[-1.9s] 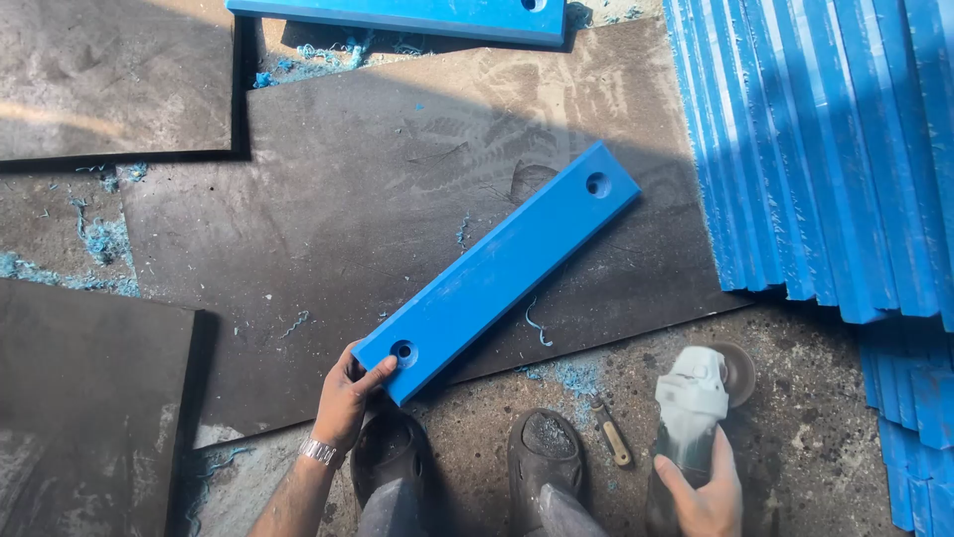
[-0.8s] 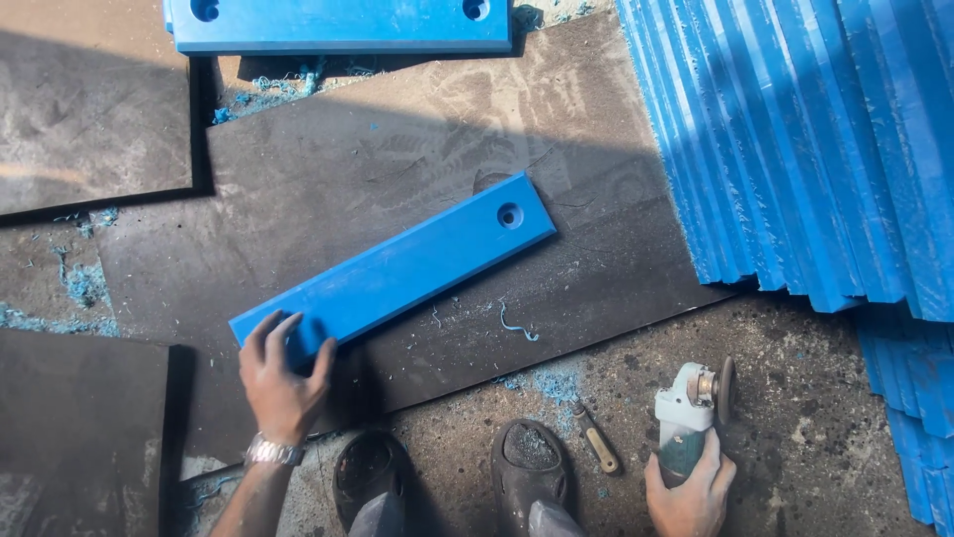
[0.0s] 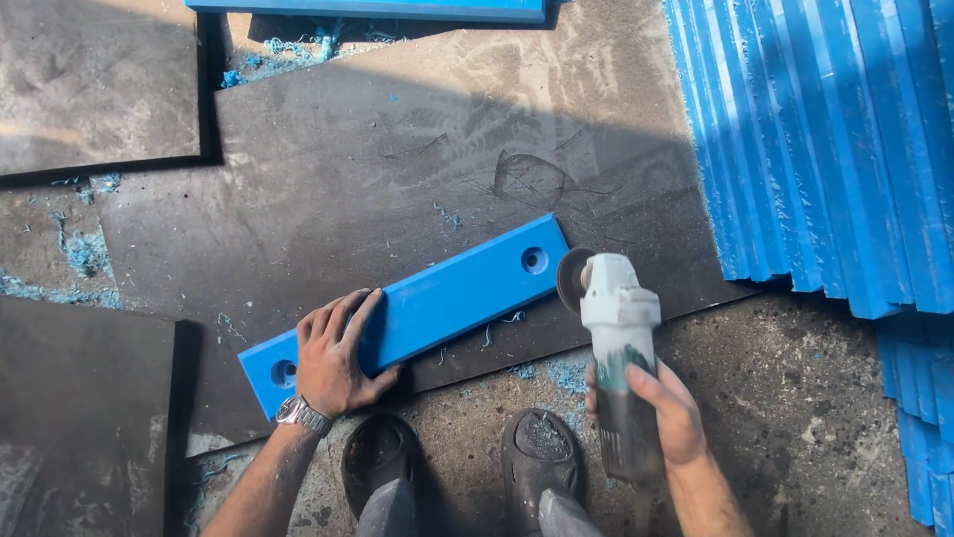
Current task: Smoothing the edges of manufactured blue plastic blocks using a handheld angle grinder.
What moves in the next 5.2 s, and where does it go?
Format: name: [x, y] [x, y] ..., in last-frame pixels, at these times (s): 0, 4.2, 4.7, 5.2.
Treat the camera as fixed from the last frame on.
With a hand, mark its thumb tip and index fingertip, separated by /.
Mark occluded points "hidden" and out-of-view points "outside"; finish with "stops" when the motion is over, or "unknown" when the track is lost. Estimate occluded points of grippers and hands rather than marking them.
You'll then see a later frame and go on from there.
angle grinder: [619, 346] hidden hidden [745, 426]
blue plastic block with two holes: [405, 316] outside stops
blue plastic block with two holes: hidden [873, 241] [620, 271] [506, 284]
left hand: [396, 371]/[377, 292] [553, 436]/[698, 258] unknown

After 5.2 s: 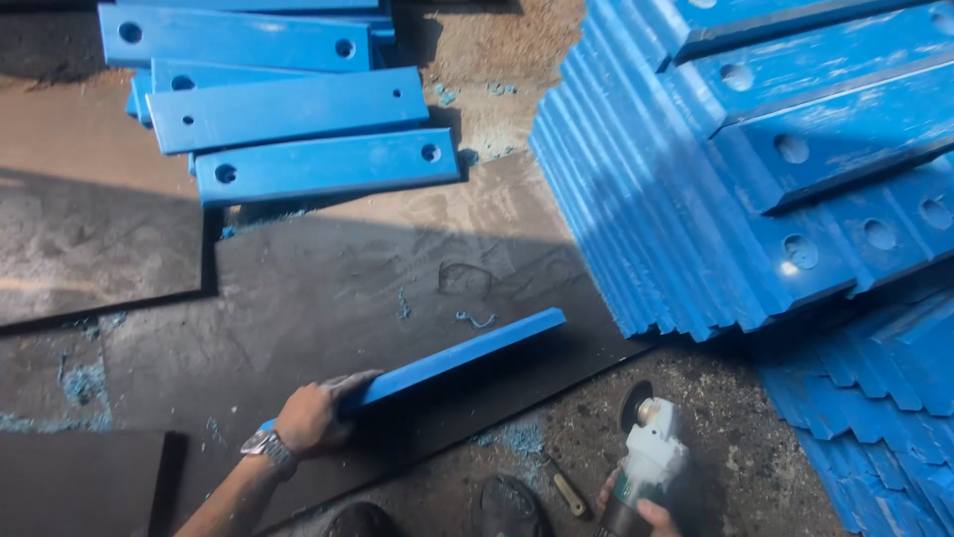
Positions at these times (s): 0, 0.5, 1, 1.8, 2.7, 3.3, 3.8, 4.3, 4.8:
angle grinder: [647, 459] [631, 431] [614, 400] [550, 411] [596, 400] [583, 408] [419, 459] [462, 449] [464, 449]
blue plastic block with two holes: [432, 365] [426, 399] [426, 405] [425, 405] [482, 382] [479, 388] [480, 387] [477, 392] [474, 393]
left hand: [350, 425]/[380, 370] [353, 433]/[368, 400] [354, 436]/[367, 404] [357, 432]/[365, 404] [379, 440]/[382, 410] [364, 452]/[364, 419] [351, 465]/[354, 426] stops
right hand: [645, 500]/[630, 460] [607, 457]/[629, 425] [591, 423]/[621, 395] [532, 443]/[562, 408] [571, 413]/[600, 398] [557, 429]/[587, 409] [414, 500]/[443, 450] [452, 487]/[480, 441] [447, 496]/[473, 451]

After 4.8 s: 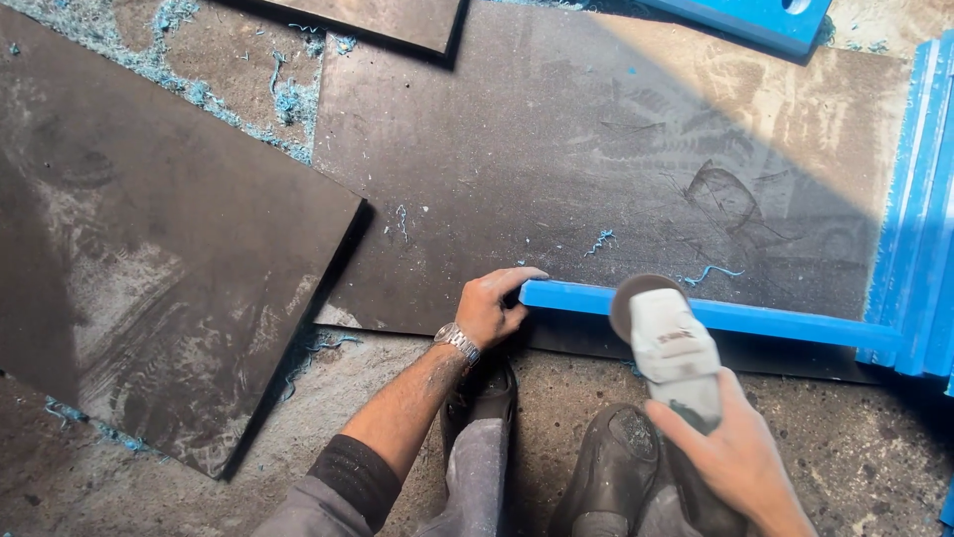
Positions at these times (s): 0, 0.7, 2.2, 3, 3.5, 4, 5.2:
angle grinder: [678, 370] [692, 382] [796, 424] [863, 466] [880, 480] outside outside
blue plastic block with two holes: [713, 316] [710, 316] [623, 310] [610, 290] [661, 229] outside outside
left hand: [526, 303]/[542, 272] [523, 304]/[543, 272] [478, 324]/[514, 276] [477, 299]/[489, 263] [525, 250]/[515, 212] outside outside
right hand: [644, 407]/[678, 374] [687, 417]/[692, 383] [788, 453]/[790, 423] [853, 477]/[841, 460] [862, 495]/[852, 469] outside/[948, 530] outside

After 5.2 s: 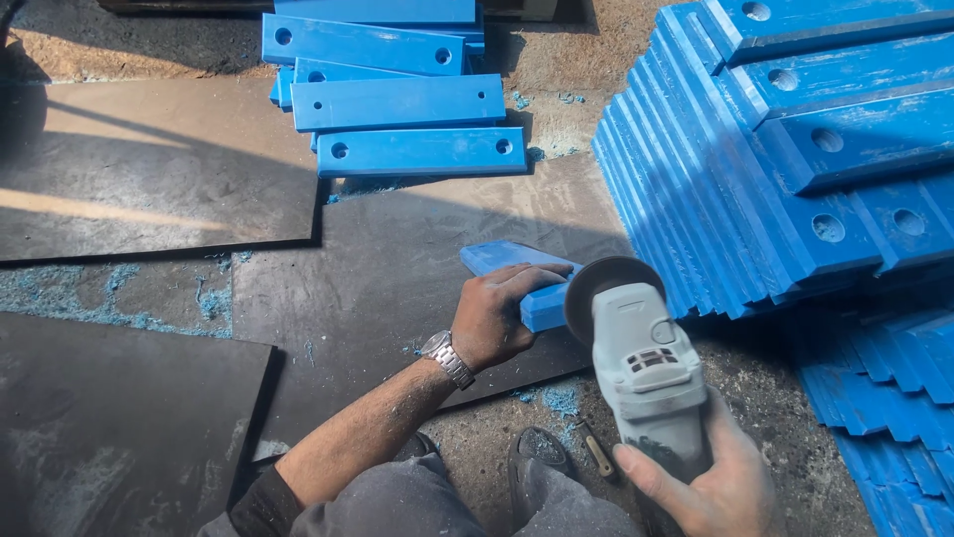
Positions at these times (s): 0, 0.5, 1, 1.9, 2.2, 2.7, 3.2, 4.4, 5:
angle grinder: [648, 380] [682, 404] [719, 408] [697, 450] [677, 426] [649, 362] [639, 354] [575, 361] [614, 348]
blue plastic block with two holes: [529, 276] [544, 281] [546, 280] [473, 301] [475, 336] [471, 338] [476, 341] [475, 342] [501, 335]
left hand: [549, 314]/[560, 280] [555, 316]/[565, 280] [557, 327]/[575, 293] [517, 296]/[530, 262] [530, 335]/[540, 310] [421, 355]/[420, 330] [421, 357]/[425, 332] [421, 357]/[425, 331] [446, 353]/[453, 331]
right hand: [625, 452]/[667, 376] [667, 479]/[700, 404] [719, 484]/[729, 420] [678, 481]/[685, 466] [651, 449]/[674, 431] [624, 375]/[654, 364] [610, 365]/[643, 358] [558, 382]/[587, 368] [589, 362]/[618, 351]

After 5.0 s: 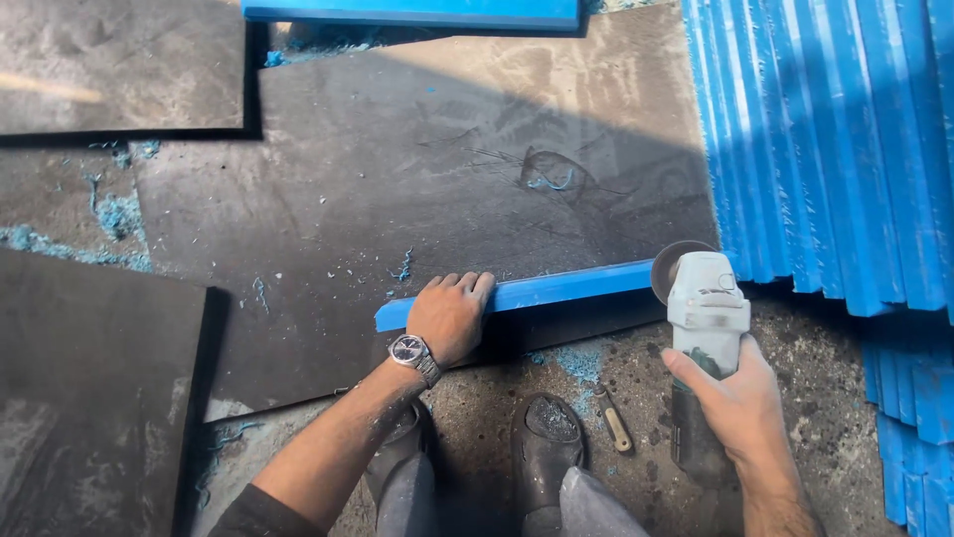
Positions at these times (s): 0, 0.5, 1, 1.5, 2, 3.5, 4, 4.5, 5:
angle grinder: [705, 336] [529, 356] [608, 352] [544, 353] [438, 362] [604, 361] [696, 357] [639, 372] [779, 403]
blue plastic block with two holes: [544, 289] [566, 290] [542, 300] [550, 299] [547, 294] [532, 296] [557, 296] [514, 303] [500, 293]
left hand: [468, 307]/[479, 277] [398, 331]/[403, 299] [390, 334]/[398, 302] [390, 330]/[388, 300] [392, 327]/[388, 297] [418, 329]/[431, 287] [409, 333]/[429, 294] [373, 355]/[378, 305] [354, 337]/[354, 299]
right hand: [670, 355]/[703, 332] [515, 398]/[554, 358] [577, 384]/[613, 346] [516, 395]/[550, 349] [437, 411]/[473, 361] [588, 392]/[606, 355] [671, 379]/[685, 358] [626, 402]/[642, 367] [750, 408]/[758, 385]

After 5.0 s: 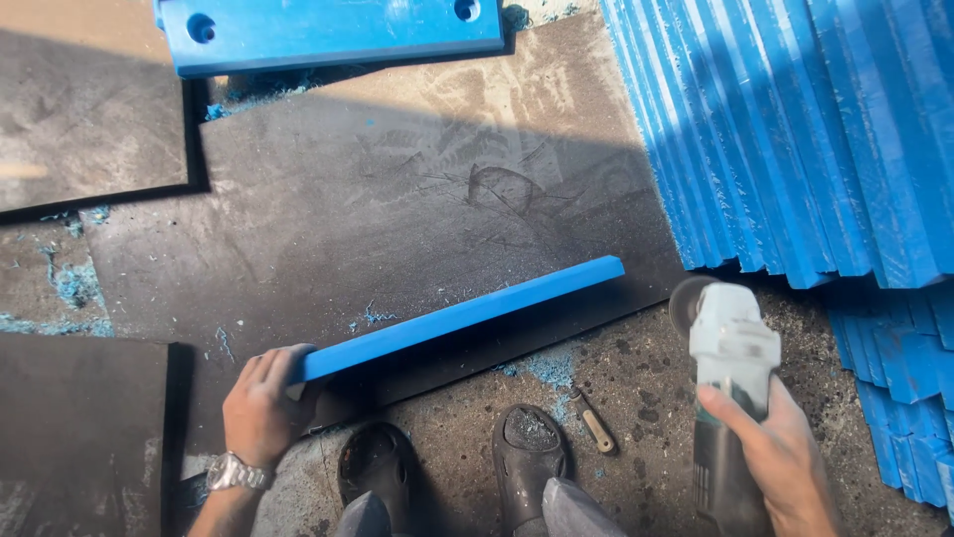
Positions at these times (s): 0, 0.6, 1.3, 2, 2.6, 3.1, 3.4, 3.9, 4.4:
angle grinder: [730, 380] [707, 404] [771, 432] [744, 414] [728, 433] [687, 446] [721, 435] [675, 458] [766, 392]
blue plastic block with two holes: [455, 318] [384, 296] [501, 338] [480, 350] [475, 351] [461, 356] [463, 336] [443, 338] [464, 329]
left hand: [315, 383]/[309, 345] [354, 318]/[250, 235] [497, 364]/[519, 308] [497, 383]/[514, 332] [498, 380]/[514, 331] [497, 382]/[518, 332] [500, 366]/[517, 315] [502, 369]/[512, 309] [507, 364]/[527, 311]
right hand: [701, 390]/[713, 367] [690, 446]/[696, 409] [729, 535]/[783, 412] [688, 528]/[753, 394] outside/[727, 407] outside/[704, 424] outside/[733, 415] outside/[699, 422] [732, 517]/[770, 375]

